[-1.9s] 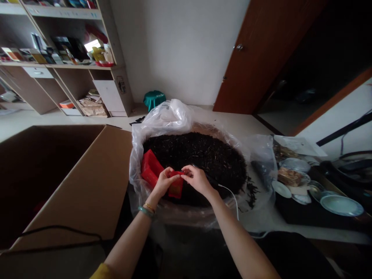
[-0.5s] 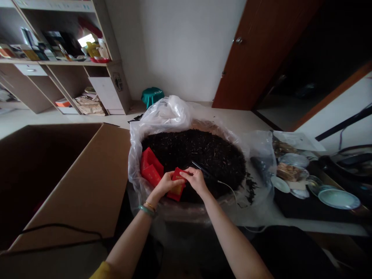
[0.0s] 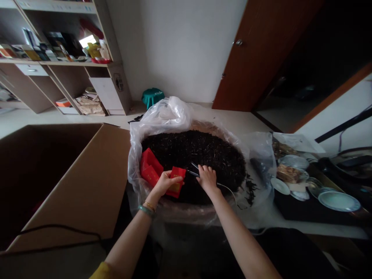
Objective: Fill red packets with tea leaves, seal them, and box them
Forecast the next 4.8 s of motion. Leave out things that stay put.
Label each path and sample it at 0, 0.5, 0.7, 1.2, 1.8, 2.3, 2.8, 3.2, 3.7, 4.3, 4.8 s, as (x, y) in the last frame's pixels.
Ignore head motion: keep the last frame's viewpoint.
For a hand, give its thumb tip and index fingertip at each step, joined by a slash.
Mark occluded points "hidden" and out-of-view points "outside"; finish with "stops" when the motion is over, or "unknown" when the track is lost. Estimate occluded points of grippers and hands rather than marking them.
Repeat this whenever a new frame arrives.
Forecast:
red tea packet with gold label: (176, 182) (175, 184) (176, 186) (177, 187) (176, 187) (175, 188) (175, 184) (181, 186) (185, 146) hidden hidden
black corded heat sealer: (202, 174) (193, 171) (187, 173) (188, 173) (187, 173) (187, 174) (199, 170) (202, 175) stops
left hand: (183, 178)/(182, 176) (184, 179)/(183, 178) (185, 181)/(183, 181) (185, 181)/(184, 179) (184, 179)/(184, 176) (180, 173)/(180, 170) (179, 171)/(177, 175) (177, 169)/(179, 176) (174, 166)/(179, 164) (164, 166)/(166, 162) (160, 173)/(162, 166)
right hand: (198, 177)/(197, 166) (191, 177)/(190, 165) (185, 178)/(182, 170) (187, 179)/(184, 170) (187, 177)/(183, 171) (185, 179)/(182, 173) (198, 173)/(198, 164) (181, 172)/(180, 172) (194, 154)/(196, 151) (174, 163)/(174, 162) (163, 183)/(160, 183)

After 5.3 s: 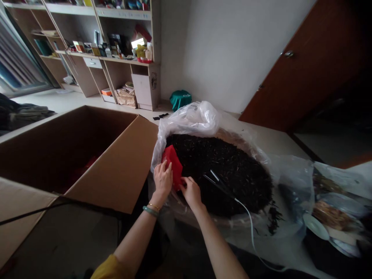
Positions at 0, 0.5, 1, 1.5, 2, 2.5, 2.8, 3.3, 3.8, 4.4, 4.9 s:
red tea packet with gold label: hidden hidden hidden hidden hidden (179, 179) (180, 179) (181, 180) (203, 184) (203, 175) (209, 170)
left hand: (170, 170)/(172, 162) (170, 171)/(169, 164) (170, 169)/(171, 169) (174, 170)/(177, 165) (154, 177)/(155, 170) (173, 172)/(173, 166) (174, 171)/(175, 166) (182, 167)/(183, 168) (203, 171)/(205, 171) (208, 172)/(209, 167) (206, 174)/(210, 164)
right hand: (182, 184)/(179, 179) (182, 184)/(179, 178) (182, 185)/(179, 178) (182, 183)/(180, 173) (181, 183)/(180, 173) (185, 181)/(182, 172) (186, 181)/(184, 171) (184, 181)/(186, 168) (211, 171)/(204, 167) (208, 170)/(207, 174) (215, 169)/(215, 174)

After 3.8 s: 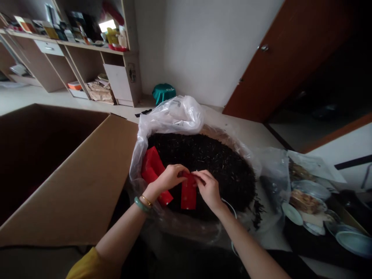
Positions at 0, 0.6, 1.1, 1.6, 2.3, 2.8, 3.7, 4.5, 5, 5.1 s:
red tea packet with gold label: (188, 192) (188, 182) (194, 175) (197, 184) (189, 190) (191, 186) (191, 186) (181, 181) (180, 178) (179, 177)
left hand: (187, 177)/(189, 176) (192, 178)/(193, 173) (191, 179)/(194, 168) (195, 186)/(199, 173) (191, 192)/(191, 182) (190, 191)/(193, 180) (192, 191)/(195, 179) (184, 186)/(185, 174) (182, 184)/(183, 171) (182, 184)/(183, 171)
right hand: (195, 176)/(189, 173) (193, 175)/(192, 179) (199, 174)/(200, 180) (197, 183)/(199, 187) (190, 187)/(189, 188) (193, 182)/(188, 182) (195, 181)/(190, 184) (195, 183)/(189, 186) unknown

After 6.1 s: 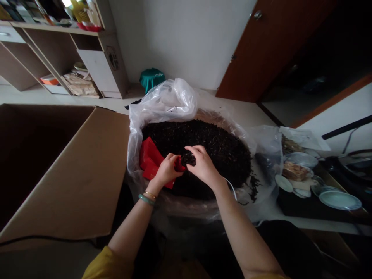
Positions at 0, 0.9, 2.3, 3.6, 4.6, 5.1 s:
left hand: (181, 171)/(182, 157) (184, 169)/(183, 158) (185, 169)/(184, 155) (188, 169)/(188, 163) (183, 168)/(184, 152) (182, 164)/(181, 155)
right hand: (189, 164)/(183, 150) (185, 179)/(181, 168) (190, 159)/(186, 155) (189, 158)/(193, 165) (188, 158)/(187, 159) (183, 161)/(182, 164)

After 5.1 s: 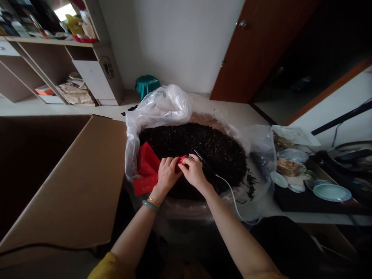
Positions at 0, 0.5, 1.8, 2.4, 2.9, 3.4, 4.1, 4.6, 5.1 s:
red tea packet with gold label: (181, 164) (177, 163) (174, 162) (178, 165) (182, 176) (185, 179) stops
left hand: (180, 167)/(179, 157) (179, 166)/(176, 158) (178, 164)/(174, 157) (183, 168)/(179, 156) (183, 164)/(181, 165) (184, 167)/(185, 166) (187, 171)/(184, 158) (189, 178)/(188, 171) (190, 177)/(189, 172)
right hand: (180, 164)/(179, 167) (189, 165)/(185, 160) (190, 162)/(185, 159) (185, 162)/(181, 162) (186, 162)/(186, 162) (183, 172)/(184, 165) (188, 174)/(186, 170) (190, 178)/(188, 177) (191, 177)/(189, 176)

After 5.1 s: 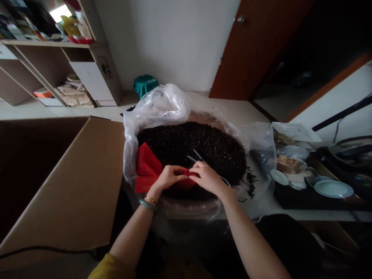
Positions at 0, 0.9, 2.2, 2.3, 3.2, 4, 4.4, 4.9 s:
red tea packet with gold label: (185, 180) (183, 183) (176, 174) (177, 174) (177, 179) stops
black corded heat sealer: (198, 158) (198, 158) (200, 158) (199, 156) (186, 166) stops
left hand: (189, 177)/(188, 172) (185, 170)/(181, 171) (186, 168)/(185, 168) (186, 169)/(185, 168) (187, 172)/(185, 170) (183, 166)/(183, 165) (187, 172)/(185, 170) (187, 173)/(184, 171)
right hand: (190, 176)/(188, 176) (187, 170)/(187, 169) (199, 162)/(200, 152) (198, 162)/(198, 152) (188, 170)/(183, 162) stops

